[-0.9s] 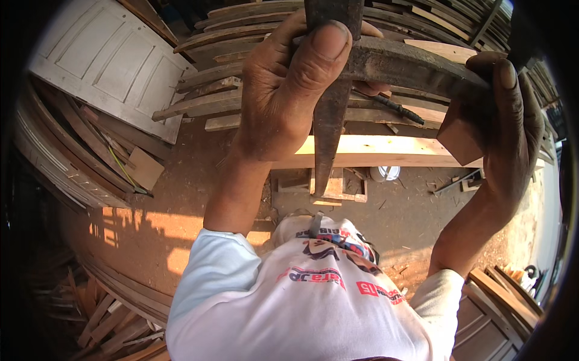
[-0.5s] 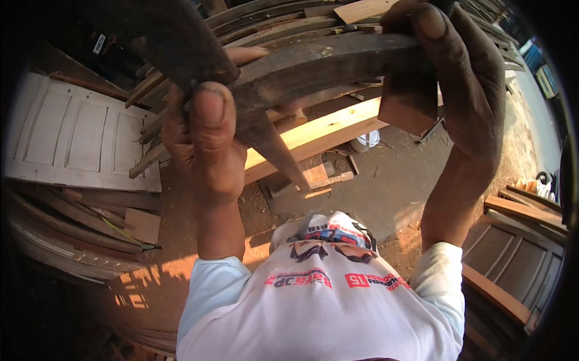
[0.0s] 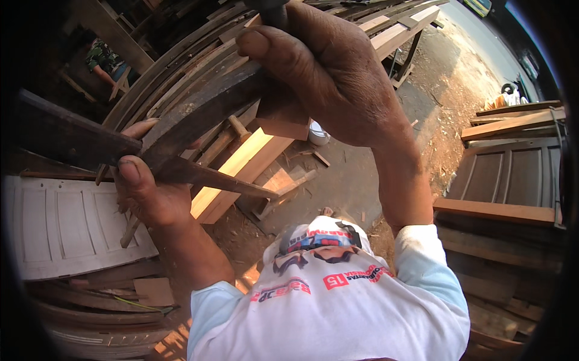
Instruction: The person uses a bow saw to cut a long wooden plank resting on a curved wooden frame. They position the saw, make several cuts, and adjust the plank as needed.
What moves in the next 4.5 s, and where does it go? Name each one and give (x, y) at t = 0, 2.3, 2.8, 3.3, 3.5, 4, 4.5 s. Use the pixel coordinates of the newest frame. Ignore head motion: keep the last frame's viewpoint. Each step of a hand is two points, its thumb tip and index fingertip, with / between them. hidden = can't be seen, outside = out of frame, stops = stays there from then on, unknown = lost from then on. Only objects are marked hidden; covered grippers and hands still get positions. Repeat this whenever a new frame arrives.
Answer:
long steel bar clamp with wooden pad: (149, 158) (225, 157) (234, 166) (237, 175) (241, 178) (249, 180) (248, 181)
left hand: (116, 169)/(145, 119) (220, 164)/(229, 151) (229, 174)/(239, 156) (234, 185)/(243, 165) (238, 187)/(247, 169) (247, 186)/(252, 175) (233, 182)/(252, 171)
right hand: (251, 41)/(245, 44) (286, 147)/(290, 138) (300, 150)/(303, 146) (302, 158)/(304, 153) (302, 162)/(303, 156) (301, 169)/(303, 160) (307, 173)/(309, 163)

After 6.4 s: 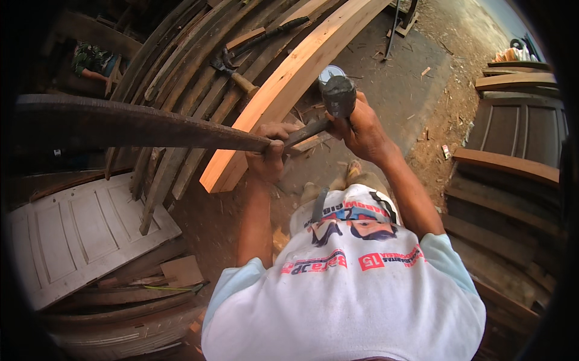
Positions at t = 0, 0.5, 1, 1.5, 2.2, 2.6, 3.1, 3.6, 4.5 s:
long steel bar clamp with wooden pad: (269, 144) (274, 141) (309, 111) (386, 11) outside outside outside outside outside
black claw hammer: (254, 42) (254, 42) (254, 42) (254, 42) (254, 42) (254, 42) (254, 42) (243, 54) outside
left hand: (279, 145)/(283, 136) (281, 142)/(287, 136) (306, 122)/(316, 127) (360, 22)/(368, 44) outside outside (285, 20)/(267, 36) (255, 44)/(253, 58) outside
right hand: (330, 124)/(332, 113) (328, 121)/(329, 112) (360, 98)/(362, 90) (414, 22)/(412, 24) outside outside outside outside outside

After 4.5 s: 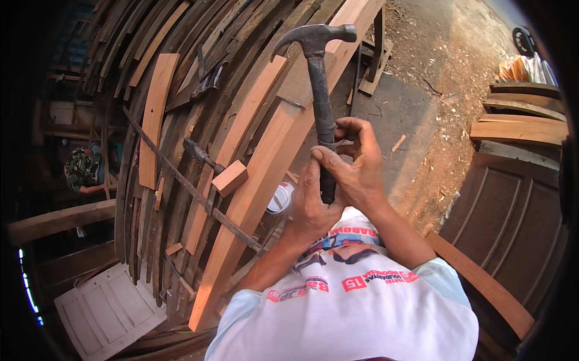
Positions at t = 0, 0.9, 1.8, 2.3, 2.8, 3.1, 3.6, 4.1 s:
black claw hammer: (320, 99) (347, 137) (344, 124) (340, 128) (333, 131) (339, 123) (343, 123) (352, 130)
left hand: (345, 183)/(315, 150) (308, 75)/(300, 80) (306, 77)/(293, 75) (307, 77)/(296, 75) (307, 77)/(296, 76) (307, 77)/(296, 77) (307, 77)/(297, 78) (307, 77)/(287, 74)
right hand: (316, 150)/(336, 123) (325, 148)/(324, 153) (326, 129)/(326, 140) (323, 137)/(321, 146) (318, 141)/(320, 151) (324, 130)/(323, 141) (327, 131)/(325, 143) (345, 140)/(349, 151)

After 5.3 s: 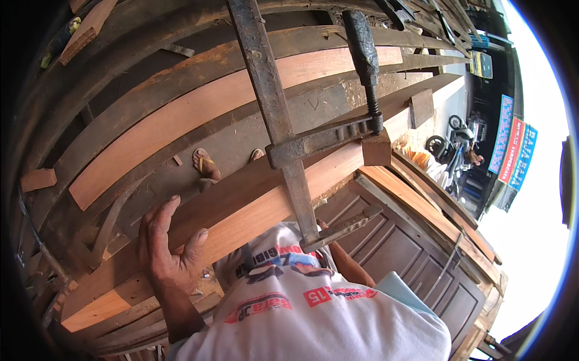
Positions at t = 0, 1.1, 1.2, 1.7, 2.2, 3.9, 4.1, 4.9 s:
black claw hammer: hidden hidden hidden (321, 192) (339, 173) hidden hidden (452, 73)
left hand: (204, 229)/(173, 200) (129, 204)/(123, 189) (111, 212)/(104, 196) (393, 211)/(388, 194) (417, 147)/(422, 132) (416, 143)/(412, 109) (414, 137)/(409, 109) (417, 142)/(422, 124)
right hand: (306, 233)/(310, 237) (295, 228)/(298, 232) (297, 222)/(299, 226) (319, 189)/(318, 196) (335, 174)/(334, 180) (370, 149)/(373, 155) (369, 144)/(372, 151) (448, 83)/(449, 79)

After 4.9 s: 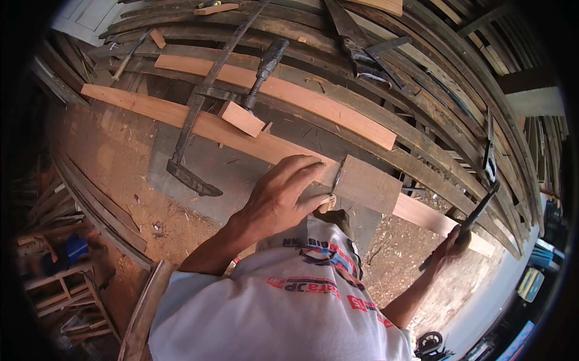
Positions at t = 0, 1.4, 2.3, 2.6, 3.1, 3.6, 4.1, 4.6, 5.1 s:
long steel bar clamp with wooden pad: (201, 93) (208, 92) (156, 148) (171, 219) (233, 241) (302, 262) (302, 259) (317, 275) (305, 263)
black claw hammer: (472, 217) (463, 134) stops
left hand: (320, 198)/(322, 164) (239, 50)/(231, 61) (140, 79)/(154, 91) (120, 181)/(143, 175) (257, 235)/(248, 219) (297, 267)/(292, 256) (303, 275)/(308, 265) (318, 283)/(326, 274) (307, 279)/(316, 268)
right hand: (459, 224)/(465, 224) (415, 202)/(424, 198) (420, 201)/(425, 191) (421, 221)/(426, 202) (410, 278)/(432, 251) (403, 305)/(391, 285) (391, 293)/(378, 296) (409, 322)/(393, 320) (386, 302)/(375, 302)

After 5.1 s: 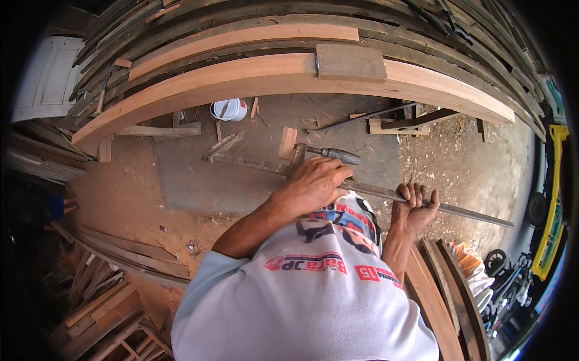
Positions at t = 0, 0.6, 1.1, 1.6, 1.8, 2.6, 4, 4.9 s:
long steel bar clamp with wooden pad: (337, 182) (330, 190) (326, 193) (303, 197) (304, 192) (325, 160) (345, 172) (373, 173)
left hand: (343, 193)/(347, 175) (328, 197)/(324, 186) (315, 199)/(313, 191) (297, 201)/(294, 200) (299, 194)/(298, 192) (297, 122)/(295, 126) (223, 116)/(254, 109) (215, 101)/(238, 71)
right hand: (440, 191)/(428, 195) (425, 206)/(414, 209) (403, 201)/(389, 198) (316, 192)/(320, 196) (312, 200)/(317, 202) (342, 178)/(349, 183) (350, 186)/(355, 197) (361, 193)/(355, 206)

